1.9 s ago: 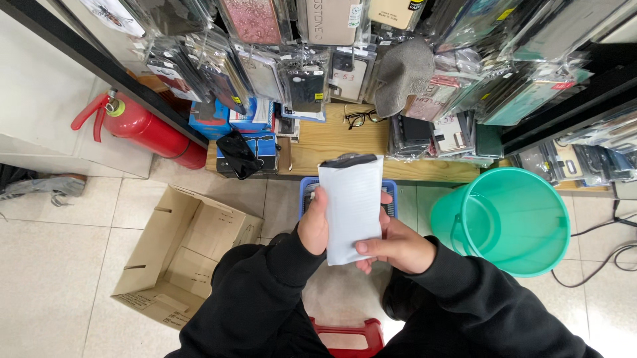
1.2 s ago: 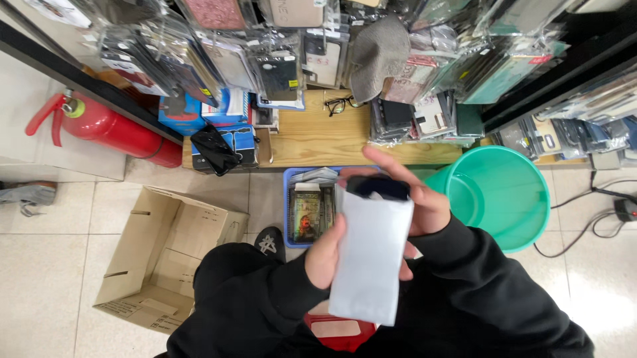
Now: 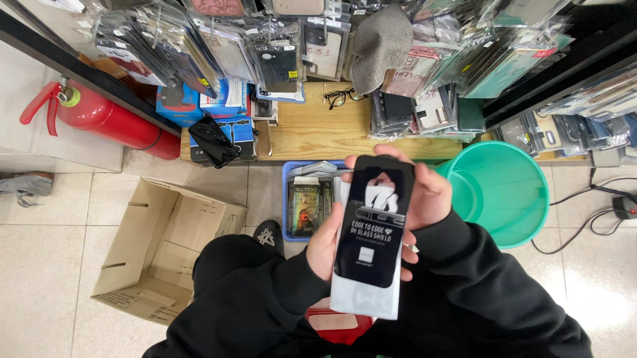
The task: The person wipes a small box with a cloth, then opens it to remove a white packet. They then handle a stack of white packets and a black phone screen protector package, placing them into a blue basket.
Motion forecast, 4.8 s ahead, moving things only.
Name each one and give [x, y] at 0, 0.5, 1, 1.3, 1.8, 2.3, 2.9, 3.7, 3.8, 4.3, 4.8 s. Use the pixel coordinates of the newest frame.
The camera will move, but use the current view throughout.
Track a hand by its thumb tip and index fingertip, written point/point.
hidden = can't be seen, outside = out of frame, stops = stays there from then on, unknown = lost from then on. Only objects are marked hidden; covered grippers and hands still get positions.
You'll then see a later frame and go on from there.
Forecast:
white paper sleeve: [368, 261] [318, 209] [344, 188] [349, 188] [325, 202] [345, 211] [347, 227] [347, 212] [347, 212] [328, 178] [329, 170]
black glass screen protector: [374, 222] [330, 196] [360, 179] [373, 191] [419, 206] [361, 200] [349, 199] [398, 194] [398, 194] [401, 186] [385, 205]
left hand: [338, 200]/[405, 220] [321, 194]/[337, 157] [368, 213]/[335, 156] [367, 205]/[345, 158] [328, 186]/[332, 160] [360, 196]/[357, 162] [322, 176]/[373, 192] [358, 191]/[350, 170] [358, 191]/[348, 170] [323, 165]/[325, 185] [323, 167]/[325, 159]
right hand: [421, 167]/[377, 146] [385, 167]/[366, 145] [366, 202]/[366, 138] [372, 203]/[375, 145] [470, 154]/[402, 126] [379, 181]/[384, 144] [384, 170]/[359, 151] [400, 181]/[404, 134] [401, 180]/[406, 134] [416, 228]/[422, 128] [375, 256]/[417, 211]

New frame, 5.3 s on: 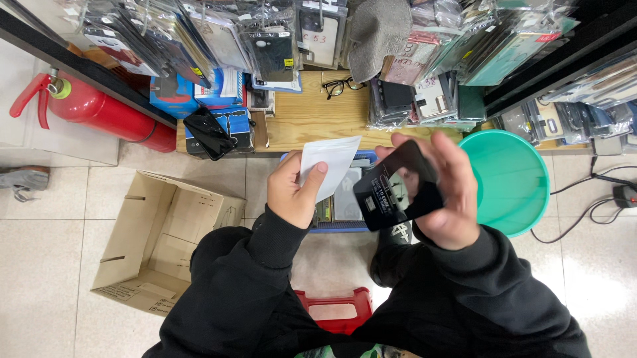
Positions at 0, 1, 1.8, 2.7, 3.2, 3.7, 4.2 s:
white paper sleeve: [329, 166] [341, 178] [336, 176] [334, 166] [336, 173] [336, 180] [342, 187]
black glass screen protector: [398, 186] [421, 182] [407, 159] [385, 173] [406, 201] [399, 207] [403, 202]
left hand: [321, 163]/[326, 155] [332, 171]/[334, 166] [329, 164]/[327, 169] [330, 165]/[322, 171] [335, 174]/[328, 176] [339, 182]/[332, 182] [348, 192]/[348, 170]
right hand: [430, 218]/[436, 137] [460, 136]/[414, 116] [459, 122]/[410, 120] [364, 186]/[399, 134] [446, 168]/[405, 124] [419, 183]/[386, 135] [414, 168]/[388, 130]

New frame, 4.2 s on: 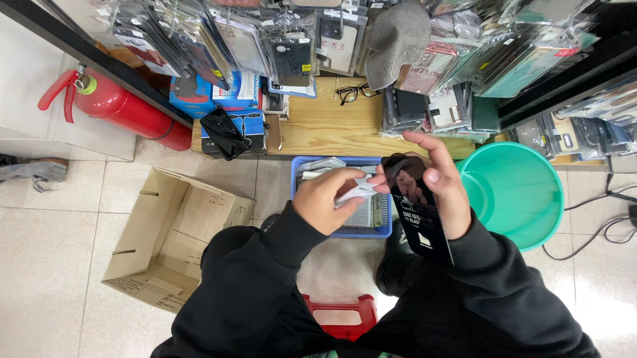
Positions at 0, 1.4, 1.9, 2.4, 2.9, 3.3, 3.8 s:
white paper sleeve: [356, 191] [370, 254] [378, 264] [377, 247] [355, 226] [362, 220] [353, 219]
black glass screen protector: [418, 209] [440, 181] [426, 181] [393, 198] hidden hidden hidden
left hand: [362, 197]/[363, 174] [388, 236]/[354, 235] [395, 234]/[396, 237] [380, 209]/[383, 210] [355, 186]/[353, 189] [369, 202]/[364, 192] [363, 194]/[358, 183]
right hand: [430, 175]/[405, 137] [485, 143]/[447, 109] [472, 144]/[441, 110] [441, 161]/[406, 134] [366, 203]/[366, 174] [371, 194]/[373, 173] [367, 195]/[367, 186]

